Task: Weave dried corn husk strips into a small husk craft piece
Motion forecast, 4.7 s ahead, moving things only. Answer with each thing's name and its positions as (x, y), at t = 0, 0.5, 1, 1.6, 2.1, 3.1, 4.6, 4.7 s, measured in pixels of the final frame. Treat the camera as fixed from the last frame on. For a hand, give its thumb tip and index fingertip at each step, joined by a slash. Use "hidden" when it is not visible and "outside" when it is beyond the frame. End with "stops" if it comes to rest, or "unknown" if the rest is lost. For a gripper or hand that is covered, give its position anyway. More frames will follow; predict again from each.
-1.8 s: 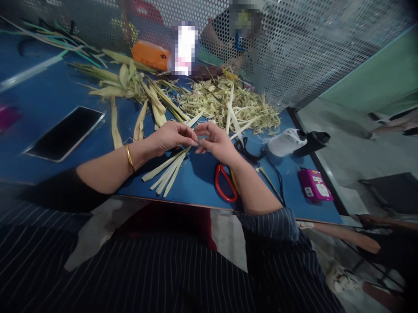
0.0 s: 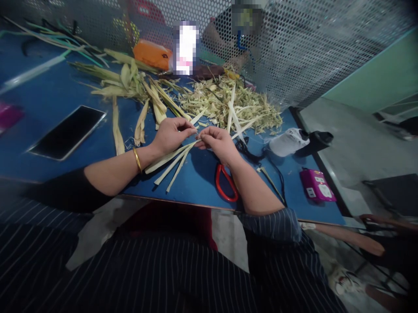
bundle of pale corn husk strips: (182, 154) (181, 154) (183, 157) (184, 154) (191, 156) (172, 132) (168, 114) (169, 114)
scissors with red and yellow handles: (225, 177) (225, 177) (225, 177) (225, 177) (225, 177) (225, 177) (189, 161) (189, 161)
left hand: (196, 131)/(194, 134) (188, 130)/(187, 132) (194, 131)/(191, 132) (194, 128)/(191, 131) (205, 142)/(202, 142) (192, 119)/(187, 125) (182, 110)/(183, 114) (182, 110)/(183, 114)
right hand: (199, 136)/(200, 138) (202, 133)/(201, 137) (200, 137)/(204, 140) (197, 136)/(197, 134) (206, 125)/(205, 130) (194, 160)/(190, 149) (230, 146)/(180, 152) (226, 145)/(181, 153)

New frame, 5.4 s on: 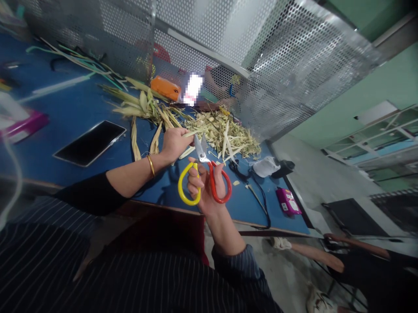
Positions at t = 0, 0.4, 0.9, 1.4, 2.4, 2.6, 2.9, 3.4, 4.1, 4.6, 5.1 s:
bundle of pale corn husk strips: (184, 138) (186, 135) (184, 155) (186, 160) (199, 140) (200, 140) (198, 141) (207, 148) (205, 146) (197, 149) (199, 154)
scissors with red and yellow handles: (204, 171) (206, 172) (223, 181) (227, 189) stops
left hand: (194, 137)/(195, 141) (195, 137)/(195, 140) (204, 136)/(204, 146) (204, 149)/(206, 155) (209, 150)/(211, 148) (208, 150)/(207, 149) (208, 151)/(210, 153) (214, 162)/(209, 166) (211, 151)/(209, 158) (202, 144)/(202, 146) (211, 153)/(208, 159)
right hand: (222, 161)/(193, 162) (217, 160)/(195, 163) (223, 182)/(227, 177) (212, 152)/(205, 146) (208, 153)/(204, 154) (212, 150)/(207, 151) (208, 154)/(202, 153) (212, 154)/(209, 150) (219, 146)/(216, 153) (204, 163)/(196, 162) (211, 152)/(207, 152)

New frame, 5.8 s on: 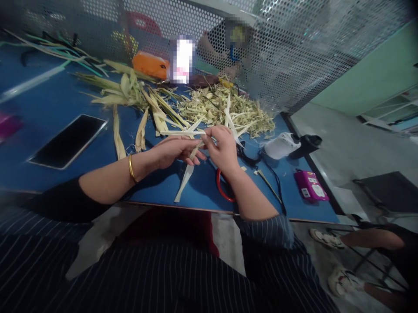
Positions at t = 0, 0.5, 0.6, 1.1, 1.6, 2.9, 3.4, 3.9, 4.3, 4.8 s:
bundle of pale corn husk strips: (196, 146) (195, 148) (196, 147) (196, 146) (189, 141) (185, 141) (188, 140) (189, 141) (191, 139) (194, 137)
left hand: (205, 142)/(204, 153) (203, 142)/(201, 153) (207, 145)/(201, 154) (204, 143)/(200, 151) (196, 134)/(195, 140) (188, 130)/(190, 128) (190, 135)/(194, 133) (195, 134)/(189, 136) (194, 135)/(191, 140) (193, 132)/(196, 136)
right hand: (204, 135)/(207, 142) (205, 136)/(209, 145) (203, 138)/(206, 146) (205, 135)/(206, 145) (198, 145)/(206, 151) (195, 155)/(188, 154) (189, 153)/(183, 150) (195, 146)/(194, 150) (196, 141)/(195, 148) (204, 133)/(206, 141)

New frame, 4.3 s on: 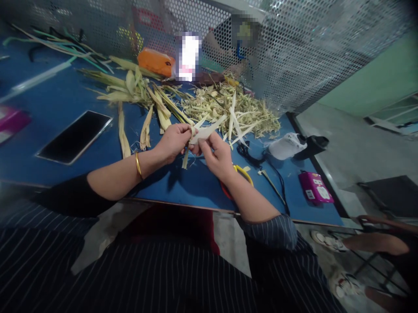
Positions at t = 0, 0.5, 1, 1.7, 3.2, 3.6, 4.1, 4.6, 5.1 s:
left hand: (198, 133)/(196, 138) (198, 130)/(200, 134) (196, 127)/(198, 130) (203, 138)/(198, 148) (199, 137)/(192, 145) (203, 144)/(194, 147) (204, 139)/(200, 142) (206, 135)/(202, 138) (201, 131)/(196, 135)
right hand: (201, 140)/(199, 146) (209, 132)/(211, 140) (203, 134)/(207, 142) (214, 129)/(211, 138) (203, 136)/(208, 144) (206, 135)/(211, 141) (206, 136)/(210, 141) (206, 132)/(211, 134) (208, 139)/(201, 135)

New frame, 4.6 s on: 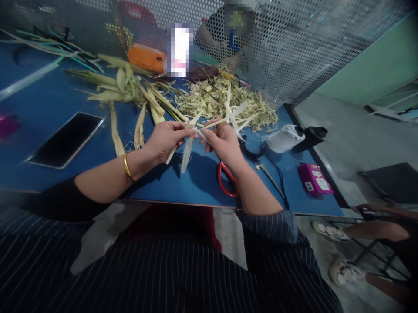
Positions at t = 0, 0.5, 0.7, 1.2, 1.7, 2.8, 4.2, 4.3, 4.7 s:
bundle of pale corn husk strips: (194, 133) (190, 133) (190, 135) (195, 135) (193, 134) (193, 140) (197, 149) (196, 143) (195, 144)
left hand: (200, 132)/(196, 135) (194, 128)/(190, 132) (197, 131)/(190, 135) (202, 138)/(197, 142) (201, 134)/(193, 139) (195, 141)/(194, 146) (205, 153)/(200, 159) (203, 145)/(200, 150) (203, 143)/(200, 149)
right hand: (200, 129)/(206, 130) (201, 136)/(194, 132) (198, 139)/(193, 138) (207, 124)/(202, 133) (219, 117)/(206, 128) (197, 135)/(199, 138) (210, 124)/(206, 124) (220, 119)/(217, 118) (205, 123)/(210, 137)

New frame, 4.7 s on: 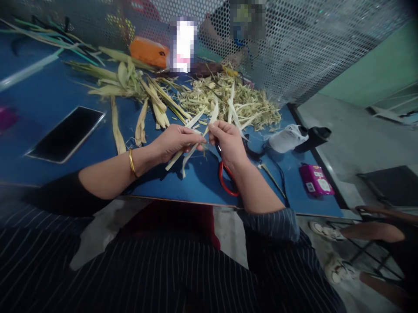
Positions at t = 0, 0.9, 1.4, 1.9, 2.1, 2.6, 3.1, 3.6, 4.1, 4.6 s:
bundle of pale corn husk strips: (198, 141) (194, 129) (190, 128) (192, 128) (192, 129) (197, 139) (197, 149) (200, 155) (196, 151) (195, 135)
left hand: (206, 141)/(203, 146) (201, 131)/(195, 135) (199, 123)/(194, 130) (199, 124)/(195, 128) (199, 124)/(195, 127) (207, 136)/(199, 143) (210, 144)/(202, 155) (210, 150)/(206, 160) (206, 144)/(206, 150) (203, 132)/(203, 136)
right hand: (208, 120)/(212, 135) (194, 143)/(190, 145) (191, 148)/(187, 140) (197, 140)/(203, 148) (196, 143)/(202, 151) (205, 122)/(211, 137) (198, 130)/(201, 142) (197, 129)/(202, 137) (204, 126)/(211, 139) (212, 122)/(211, 123)

